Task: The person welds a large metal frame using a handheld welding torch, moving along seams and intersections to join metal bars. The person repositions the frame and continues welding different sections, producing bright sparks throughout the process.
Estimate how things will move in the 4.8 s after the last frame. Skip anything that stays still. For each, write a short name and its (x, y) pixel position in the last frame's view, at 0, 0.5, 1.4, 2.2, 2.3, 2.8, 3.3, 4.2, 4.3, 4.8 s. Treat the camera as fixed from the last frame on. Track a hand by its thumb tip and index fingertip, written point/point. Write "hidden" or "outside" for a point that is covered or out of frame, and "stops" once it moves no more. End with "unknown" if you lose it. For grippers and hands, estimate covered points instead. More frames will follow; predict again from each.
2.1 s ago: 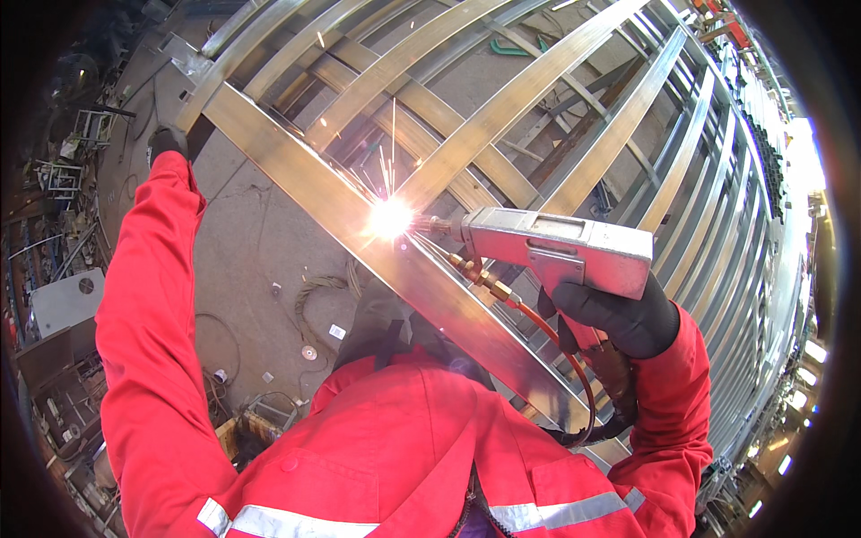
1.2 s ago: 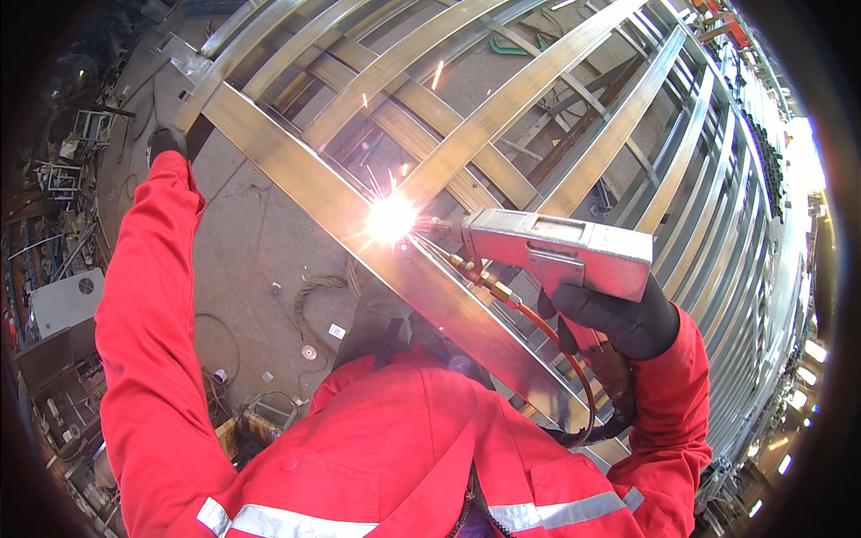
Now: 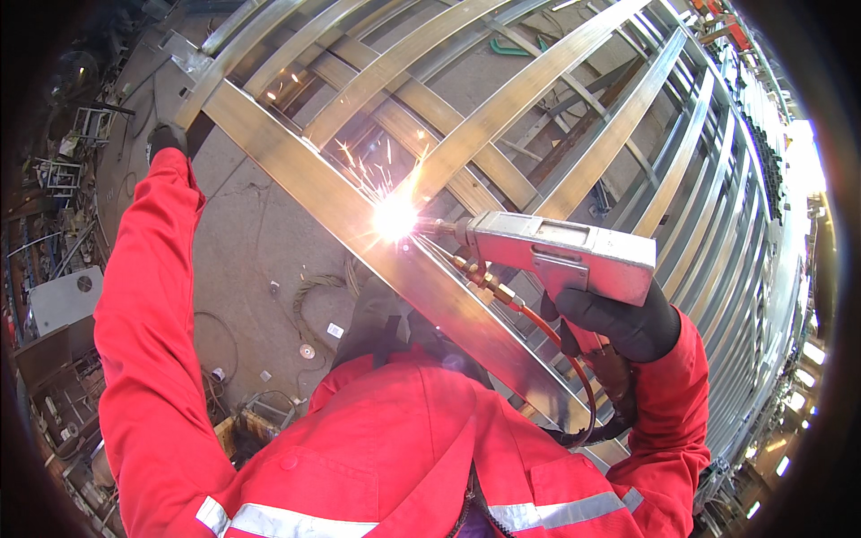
silver handheld welding torch: (562, 256) (563, 257) (563, 259) (567, 263) (567, 264) (566, 264) (573, 269) (617, 321) (609, 325) (603, 324)
left hand: (170, 122)/(168, 131) (172, 123)/(166, 129) (171, 122)/(167, 128) (169, 121)/(167, 131) (168, 122)/(166, 132) (170, 124)/(167, 131) (170, 122)/(166, 130) (250, 167)/(273, 164) (263, 160)/(290, 173) (267, 160)/(288, 187)
right hand: (565, 304)/(550, 265) (566, 303)/(550, 258) (566, 308)/(549, 267) (570, 312)/(555, 271) (568, 313)/(555, 269) (571, 310)/(552, 270) (574, 322)/(559, 271) (619, 366)/(607, 327) (611, 367)/(598, 327) (604, 368)/(591, 328)

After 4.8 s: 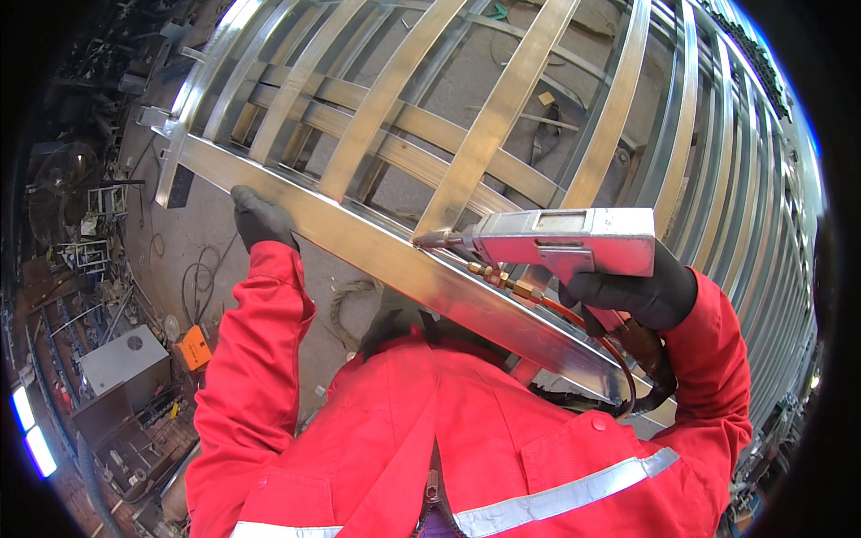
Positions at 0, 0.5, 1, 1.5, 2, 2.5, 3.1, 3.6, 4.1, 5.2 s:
silver handheld welding torch: (565, 243) (565, 243) (565, 244) (568, 248) (568, 248) (570, 250) (572, 253) (572, 254) (572, 254) (578, 260)
right hand: (578, 296)/(558, 254) (577, 290)/(558, 254) (579, 292)/(557, 251) (582, 298)/(561, 255) (581, 299)/(559, 253) (581, 300)/(560, 255) (583, 300)/(562, 262) (583, 301)/(563, 263) (585, 303)/(564, 263) (592, 310)/(566, 266)

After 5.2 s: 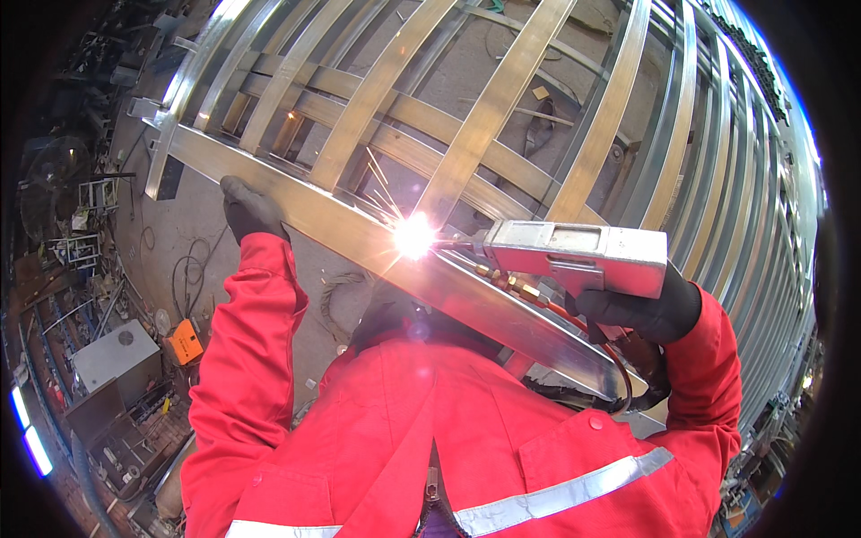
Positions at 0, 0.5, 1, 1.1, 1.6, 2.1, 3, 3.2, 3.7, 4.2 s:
silver handheld welding torch: (576, 257) (581, 261) (637, 271) (666, 284) (625, 500) (680, 415) (581, 214) (571, 217) (557, 222) (555, 223)
left hand: (224, 176)/(253, 192) (224, 177)/(255, 186) (227, 167)/(254, 176) (221, 181)/(248, 182) (557, 503)/(585, 477) (634, 511)/(646, 489) (663, 364)/(657, 350) (660, 366)/(658, 343) (643, 370)/(651, 342) (646, 373)/(651, 340)
right hand: (589, 307)/(563, 262) (592, 305)/(569, 260) (637, 336)/(623, 276) (658, 350)/(650, 279) outside/(600, 474) (656, 473)/(659, 438) (604, 272)/(572, 236) (593, 268)/(566, 251) (580, 270)/(553, 244) (579, 274)/(551, 239)

